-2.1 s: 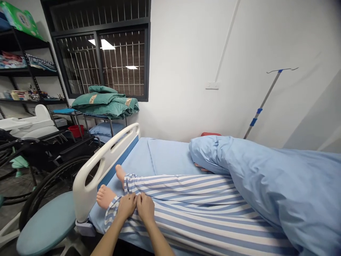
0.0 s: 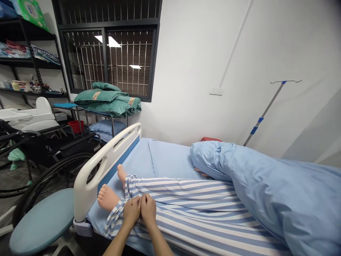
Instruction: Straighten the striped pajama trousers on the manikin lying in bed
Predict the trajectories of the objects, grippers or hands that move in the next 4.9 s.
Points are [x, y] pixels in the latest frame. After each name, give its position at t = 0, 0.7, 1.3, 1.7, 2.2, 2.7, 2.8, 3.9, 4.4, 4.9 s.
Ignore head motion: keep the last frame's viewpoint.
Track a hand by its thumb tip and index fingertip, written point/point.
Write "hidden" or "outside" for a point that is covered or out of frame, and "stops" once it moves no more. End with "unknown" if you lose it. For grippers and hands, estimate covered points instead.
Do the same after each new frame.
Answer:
left hand: [139, 199]/[140, 200] [138, 200]/[137, 200] [148, 193]/[147, 200] [146, 197]/[147, 203] [142, 200]/[142, 201] [146, 198]/[146, 202] [148, 191]/[147, 199] [154, 201]/[154, 205] [153, 202]/[152, 199] [168, 192]/[169, 198]
right hand: [145, 195]/[142, 202] [146, 200]/[144, 207] [149, 193]/[146, 204] [147, 197]/[144, 206] [146, 196]/[145, 204] [152, 194]/[149, 203] [154, 193]/[151, 202] [161, 191]/[160, 201] [159, 199]/[157, 206] [171, 195]/[164, 200]

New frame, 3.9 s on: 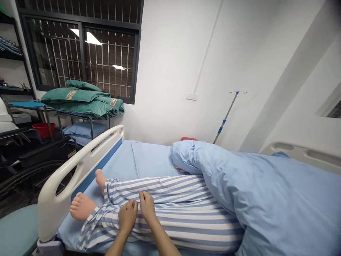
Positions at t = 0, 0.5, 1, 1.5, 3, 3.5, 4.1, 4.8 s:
left hand: [135, 203]/[135, 207] [134, 204]/[134, 202] [148, 191]/[149, 198] [142, 203]/[142, 206] [149, 196]/[150, 203] [149, 203]/[149, 208] [150, 205]/[151, 210] [154, 198]/[153, 205]
right hand: [141, 191]/[141, 201] [140, 200]/[138, 208] [150, 194]/[145, 200] [147, 196]/[146, 206] [154, 196]/[151, 206] [154, 198]/[153, 207] [157, 197]/[156, 207] [160, 197]/[159, 207]

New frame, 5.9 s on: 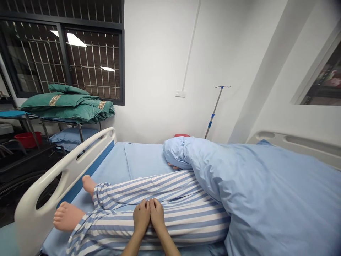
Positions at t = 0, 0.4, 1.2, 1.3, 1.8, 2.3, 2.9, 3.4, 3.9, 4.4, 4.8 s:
left hand: [148, 203]/[149, 206] [148, 202]/[149, 207] [152, 197]/[153, 201] [151, 200]/[153, 203] [150, 201]/[152, 202] [154, 201]/[155, 207] [158, 193]/[160, 201] [159, 200]/[158, 204] [159, 200]/[159, 205] [164, 197]/[164, 205] [170, 199]/[172, 207]
right hand: [152, 198]/[152, 208] [152, 197]/[151, 206] [155, 195]/[153, 202] [154, 197]/[153, 204] [154, 197]/[154, 205] [162, 196]/[162, 207] [168, 195]/[164, 203] [164, 196]/[161, 204] [169, 196]/[170, 207] [173, 195]/[172, 205] [177, 195]/[175, 204]

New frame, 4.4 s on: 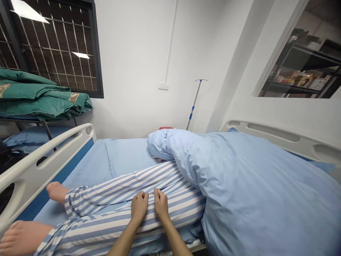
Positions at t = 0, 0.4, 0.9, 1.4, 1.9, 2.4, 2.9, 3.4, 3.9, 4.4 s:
left hand: [146, 192]/[147, 199] [153, 192]/[155, 200] [153, 194]/[156, 199] [154, 195]/[156, 199] [159, 189]/[161, 197] [160, 196]/[163, 199] [160, 196]/[163, 201] [160, 196]/[162, 199] [169, 186]/[172, 195] [167, 192]/[169, 197]
right hand: [155, 189]/[154, 198] [159, 188]/[157, 197] [156, 187]/[156, 197] [159, 190]/[157, 197] [162, 187]/[160, 195] [165, 187]/[164, 195] [162, 183]/[165, 194] [164, 189]/[163, 198] [173, 184]/[169, 191] [173, 186]/[168, 194]

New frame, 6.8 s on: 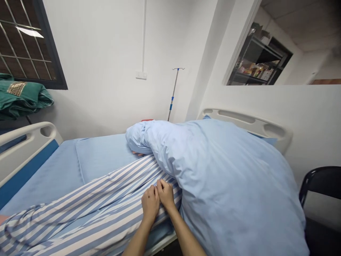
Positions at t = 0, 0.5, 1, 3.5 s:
blue and white striped pajama trousers: [106, 210] [111, 206] [108, 207] [94, 228]
left hand: [156, 189]/[158, 192] [158, 175]/[161, 183] unknown
right hand: [160, 181]/[160, 189] [164, 179]/[161, 187] [163, 179]/[162, 187] [145, 213]/[148, 209]

